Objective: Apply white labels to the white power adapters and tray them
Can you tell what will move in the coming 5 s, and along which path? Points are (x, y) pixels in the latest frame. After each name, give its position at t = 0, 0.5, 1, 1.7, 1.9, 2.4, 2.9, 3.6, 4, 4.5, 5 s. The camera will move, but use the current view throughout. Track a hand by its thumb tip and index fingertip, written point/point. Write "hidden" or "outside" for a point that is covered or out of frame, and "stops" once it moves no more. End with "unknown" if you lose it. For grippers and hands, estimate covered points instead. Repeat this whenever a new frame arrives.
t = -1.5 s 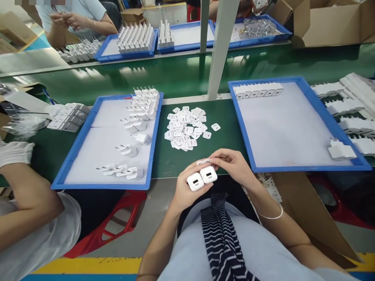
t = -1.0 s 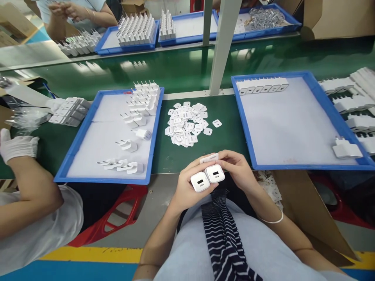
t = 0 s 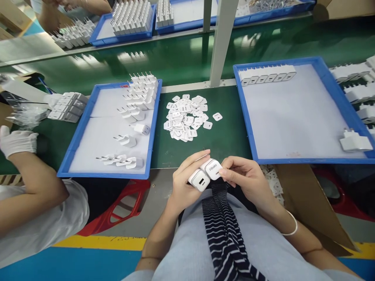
pair of white power adapters: (206, 175) (207, 179) (208, 175) (209, 179) (210, 181) (214, 180) (215, 182) (207, 173) (208, 173) (210, 176) (211, 176)
white square label: (214, 169) (216, 173) (216, 169) (218, 176) (220, 178) (223, 177) (223, 179) hidden hidden hidden hidden
white square label: (202, 157) hidden hidden (210, 160) (213, 161) (215, 161) (215, 164) (209, 176) (209, 176) stops
left hand: (211, 175)/(213, 159) (212, 178)/(216, 162) (215, 175)/(217, 159) (226, 189)/(223, 165) (227, 192)/(225, 166) (225, 188)/(228, 166) (223, 188)/(225, 169) (219, 176)/(220, 159) (220, 177)/(222, 160) (222, 180)/(225, 163) (221, 179)/(224, 163)
right hand: (217, 173)/(225, 180) (217, 174)/(231, 183) (217, 170)/(235, 180) (226, 157)/(228, 167) (218, 162)/(215, 162) (227, 161)/(221, 161) (222, 158)/(222, 164) (214, 173)/(218, 178) (215, 173)/(218, 179) (215, 176)/(222, 180) (216, 175)/(223, 181)

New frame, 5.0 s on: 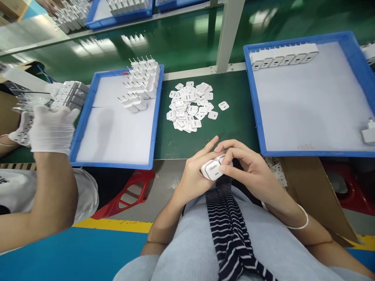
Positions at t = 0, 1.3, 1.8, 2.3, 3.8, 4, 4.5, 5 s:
pair of white power adapters: (214, 167) (221, 167) (221, 168) (222, 169) (111, 146) (121, 147) stops
pair of white power adapters: (306, 53) (306, 53) (306, 53) (306, 53) (301, 48) (296, 49) (301, 49) (241, 125)
left hand: (225, 171)/(229, 154) (229, 173)/(231, 156) (230, 171)/(232, 156) (230, 169)/(232, 157) (149, 136)/(150, 135) (168, 164)/(171, 156) (191, 162)/(194, 155) (227, 141)/(238, 120)
right hand: (220, 167)/(228, 173) (219, 163)/(223, 143) (215, 165)/(217, 151) (210, 173)/(216, 151) (299, 42)/(316, 28) (292, 41)/(302, 35) (288, 62)/(309, 40) (238, 139)/(248, 102)

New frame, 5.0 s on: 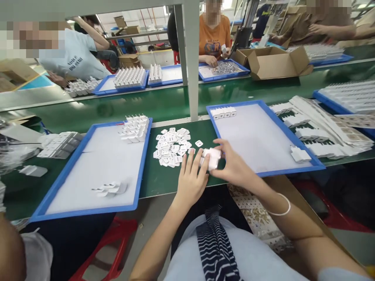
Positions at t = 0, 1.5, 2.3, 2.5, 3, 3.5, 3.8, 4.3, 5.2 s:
pair of white power adapters: (211, 158) (169, 188) (181, 187) (183, 187) (183, 191) (183, 192) (183, 192) (182, 191) (176, 189)
white square label: hidden (182, 170) (206, 171) (202, 181) (195, 186) (194, 188) (194, 187) (195, 188) (187, 188)
white square label: hidden hidden (182, 173) (184, 173) (187, 176) (187, 177) (187, 178) (189, 178) (196, 174)
left hand: (205, 172)/(208, 155) (189, 194)/(185, 177) (195, 188)/(189, 174) (195, 188)/(190, 174) (196, 193)/(193, 178) (193, 194)/(193, 180) (196, 195)/(194, 179) (202, 198)/(196, 180) (195, 200)/(188, 179)
right hand: (212, 169)/(212, 142) (181, 172)/(187, 170) (209, 171)/(212, 173) (203, 178)/(211, 184) (194, 184)/(206, 188) (191, 186)/(207, 190) (192, 187)/(206, 192) (194, 184)/(198, 181) (200, 173)/(201, 177)

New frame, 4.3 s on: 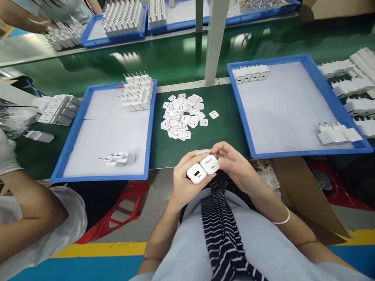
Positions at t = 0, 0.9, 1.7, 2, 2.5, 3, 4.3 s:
pair of white power adapters: (203, 169) (193, 167) (203, 167) (204, 168) stops
white square label: (210, 164) (201, 163) hidden hidden hidden (212, 159) (213, 165)
white square label: (203, 152) (211, 149) (202, 171) (203, 172) (204, 171) (204, 171) (200, 170)
left hand: (217, 174)/(213, 155) (209, 176)/(203, 154) (211, 170)/(212, 154) (210, 170)/(212, 155) (212, 170)/(212, 155) (212, 169)/(213, 155) (218, 174)/(215, 158)
right hand: (211, 160)/(214, 156) (216, 147)/(218, 152) (204, 167)/(212, 177) (204, 166)/(213, 176) (204, 167)/(211, 175) (207, 168)/(217, 169) (214, 160)/(222, 162)

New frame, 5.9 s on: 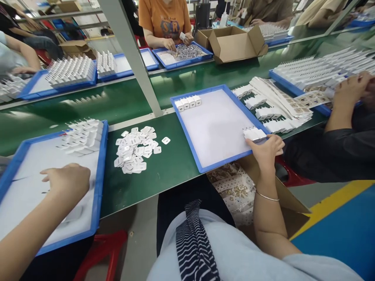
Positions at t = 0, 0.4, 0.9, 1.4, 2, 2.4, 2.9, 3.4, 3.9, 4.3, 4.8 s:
pair of white power adapters: (255, 135) (188, 162) (127, 220) (124, 216) (134, 218) (136, 221) (136, 224) (140, 223) (135, 217) (135, 215) (131, 222)
white square label: hidden hidden (147, 187) (162, 176) (155, 203) (156, 206) (158, 208) (160, 209) (157, 201) (157, 199) (155, 208)
white square label: hidden hidden hidden (145, 185) (151, 186) (152, 189) (154, 192) (156, 191) (152, 188) (151, 185) (157, 189)
left hand: (90, 161)/(91, 180) (176, 177)/(172, 155) (161, 209)/(154, 190) (160, 208)/(152, 191) (161, 208)/(156, 191) (160, 211)/(158, 194) (161, 213)/(159, 196) (164, 212)/(161, 196) (166, 208)/(159, 191) (166, 206)/(159, 188) (166, 219)/(161, 196)
right hand: (246, 138)/(265, 137) (191, 168)/(202, 152) (151, 190)/(154, 187) (164, 180)/(169, 186) (156, 202)/(168, 208) (155, 208)/(170, 211) (156, 213)/(173, 213) (156, 211)/(176, 211) (152, 210)/(170, 207) (157, 197)/(169, 199) (161, 189)/(166, 190)

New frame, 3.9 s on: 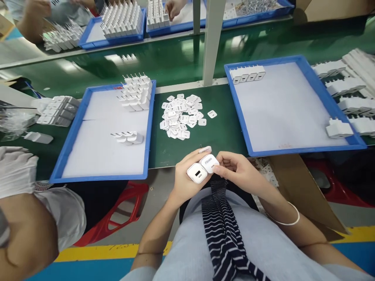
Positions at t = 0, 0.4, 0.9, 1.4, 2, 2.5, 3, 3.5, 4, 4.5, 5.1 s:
white square label: (210, 163) (210, 161) (210, 168) (209, 156) (209, 156) (209, 156) (211, 157) (212, 155) (212, 156) (213, 156) (212, 161)
white square label: (204, 150) (205, 146) (211, 152) (208, 169) (207, 172) (206, 171) (206, 171) (205, 169) (206, 168) (206, 168) (200, 171)
left hand: (217, 171)/(213, 155) (218, 169)/(215, 151) (220, 181)/(217, 159) (211, 166)/(210, 149) (210, 167)/(210, 150) (209, 166)/(209, 149) (210, 167)/(211, 150) (211, 166)/(211, 151) (213, 166)/(212, 152) (213, 166)/(213, 152) (219, 170)/(215, 153)
right hand: (208, 169)/(221, 172) (218, 158)/(222, 164) (216, 153)/(218, 156) (213, 166)/(225, 180) (211, 168)/(224, 179) (210, 168)/(224, 179) (210, 168)/(222, 179) (210, 167)/(222, 178) (210, 167)/(220, 178) (211, 166)/(219, 176) (231, 173)/(222, 173)

